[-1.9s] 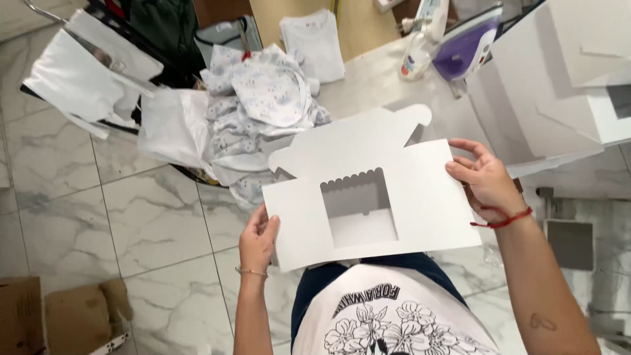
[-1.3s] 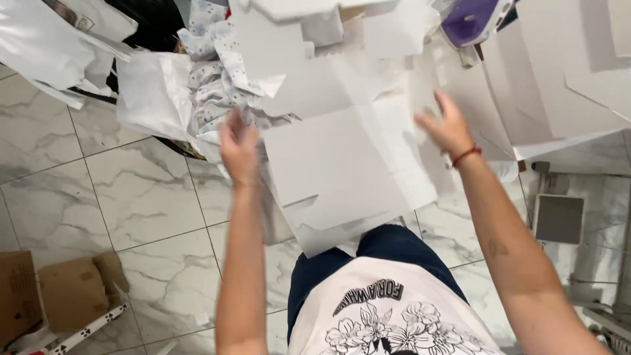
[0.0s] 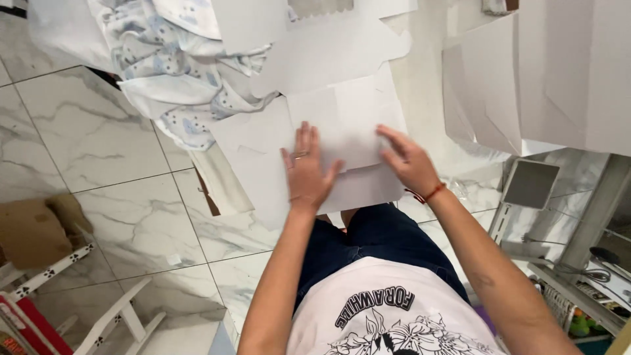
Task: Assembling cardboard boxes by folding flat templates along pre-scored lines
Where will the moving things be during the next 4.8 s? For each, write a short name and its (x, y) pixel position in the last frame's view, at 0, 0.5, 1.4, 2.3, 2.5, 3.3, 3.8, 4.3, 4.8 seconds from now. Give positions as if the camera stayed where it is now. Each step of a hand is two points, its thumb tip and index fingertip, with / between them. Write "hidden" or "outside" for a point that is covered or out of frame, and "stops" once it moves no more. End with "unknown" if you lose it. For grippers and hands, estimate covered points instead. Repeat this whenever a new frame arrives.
white cardboard box template with window: (333, 84) (342, 109) (334, 106) (327, 75) (323, 66) (329, 73) (327, 72) (319, 80) (323, 77)
left hand: (343, 161)/(315, 128) (290, 213)/(292, 208) (317, 214)/(316, 183) (296, 162)/(280, 156) (299, 139)/(287, 141) (438, 132)/(424, 82) (381, 124)/(392, 90) (363, 133)/(366, 119) (375, 142)/(374, 114)
right hand: (381, 154)/(375, 131) (411, 191)/(430, 186) (362, 200)/(359, 178) (365, 143)/(356, 137) (358, 126)/(365, 103) (385, 191)/(390, 183) (389, 190)/(393, 188) (387, 175)/(384, 160) (379, 145)/(379, 162)

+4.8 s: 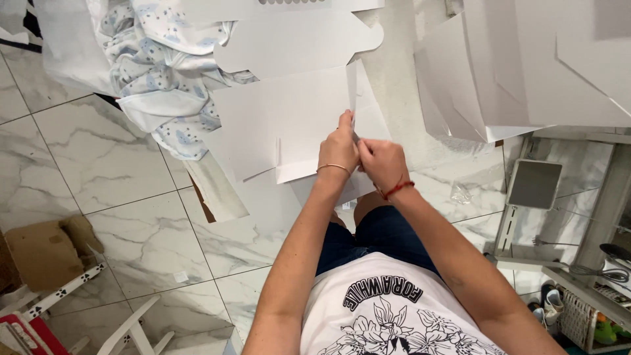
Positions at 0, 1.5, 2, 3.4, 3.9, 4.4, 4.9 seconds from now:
white cardboard box template with window: (301, 84) (313, 94) (313, 90) (326, 133) (322, 128) (327, 123) (321, 124)
left hand: (355, 142)/(352, 116) (314, 152)/(310, 147) (316, 169)/(314, 160) (293, 163)/(272, 159) (334, 157)/(287, 131) (385, 154)/(343, 133) (362, 170)/(361, 150)
right hand: (357, 143)/(359, 159) (296, 187)/(291, 172) (389, 160)/(396, 149) (377, 136)/(386, 123) (353, 129)/(349, 113) (372, 97)/(369, 102) (358, 105)/(365, 101)

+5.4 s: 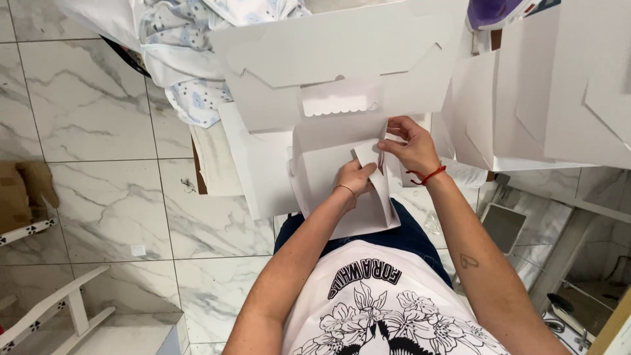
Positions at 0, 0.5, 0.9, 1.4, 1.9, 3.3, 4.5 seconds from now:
white cardboard box template with window: (340, 133) (342, 149) (347, 149) (348, 160) (355, 163) (360, 128) (351, 137)
left hand: (376, 162)/(375, 161) (380, 166)/(380, 167) (368, 165)/(347, 164) (372, 163)/(355, 161) (382, 161)/(377, 164) (300, 179)/(306, 176) (297, 183)/(300, 167)
right hand: (377, 145)/(386, 121) (374, 160)/(387, 133) (387, 176)/(397, 180) (389, 173)/(397, 174) (393, 169)/(396, 166) (327, 114)/(322, 121) (307, 144)/(307, 147)

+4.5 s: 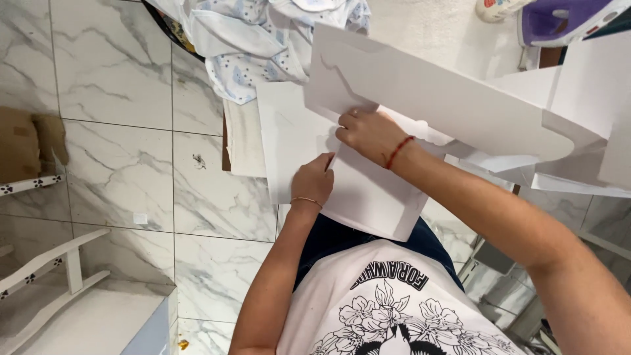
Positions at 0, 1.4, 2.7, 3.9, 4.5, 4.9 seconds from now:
white cardboard box template with window: (394, 133) (394, 139) (388, 154) (358, 65) (380, 121) (375, 123)
left hand: (330, 171)/(334, 156) (329, 168)/(330, 159) (325, 169)/(330, 156) (515, 52)/(515, 65) (307, 159)/(295, 141) (325, 194)/(274, 137)
right hand: (350, 133)/(350, 136) (343, 158)/(339, 159) (340, 166)/(336, 163) (376, 201)/(386, 177) (429, 172)/(432, 165) (411, 174)/(433, 157)

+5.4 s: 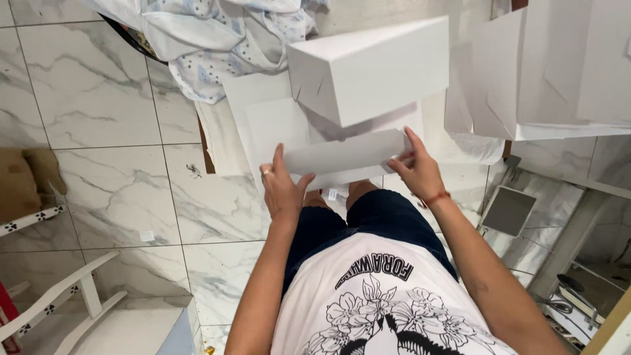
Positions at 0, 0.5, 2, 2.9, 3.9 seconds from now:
white cardboard box template with window: (350, 108) (350, 103) (368, 98) (358, 92) (373, 94)
left hand: (312, 178)/(279, 147) (326, 175)/(315, 170) (344, 187)/(354, 146) (324, 162)/(300, 128) (426, 169)/(394, 135)
right hand: (390, 162)/(407, 129) (374, 170)/(384, 160) (416, 144)/(427, 142) (347, 173)/(347, 116) (395, 192)/(403, 189)

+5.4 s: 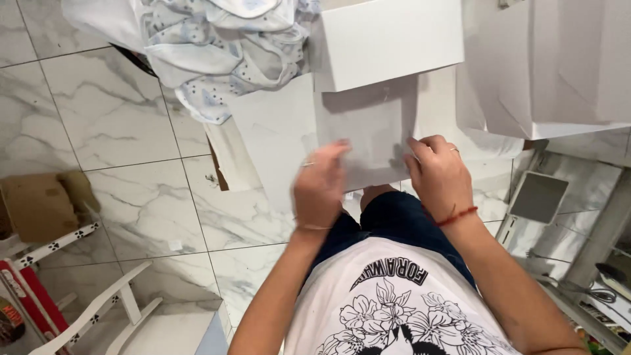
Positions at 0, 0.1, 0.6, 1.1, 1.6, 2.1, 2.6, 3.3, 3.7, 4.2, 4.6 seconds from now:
white cardboard box template with window: (375, 89) (367, 92) (380, 95) (380, 96) (367, 99) (363, 100) (361, 95) (375, 81) (383, 121) (371, 120) (349, 157)
left hand: (335, 163)/(349, 145) (303, 168)/(290, 150) (327, 145)/(339, 145) (374, 142)/(373, 145) (366, 159)/(373, 158) (369, 159)/(378, 155) (365, 159)/(374, 153) (386, 153)/(391, 152) (423, 199)/(430, 194) (330, 136)/(258, 33) (269, 150)/(286, 106)
right hand: (411, 159)/(412, 144) (361, 161)/(367, 160) (341, 191)/(350, 187) (375, 203)/(383, 210) (384, 205)/(390, 209) (392, 196)/(397, 200) (390, 191)/(396, 196) (403, 192)/(436, 173) (411, 181)/(536, 107) (417, 147)/(507, 32) (395, 190)/(435, 132)

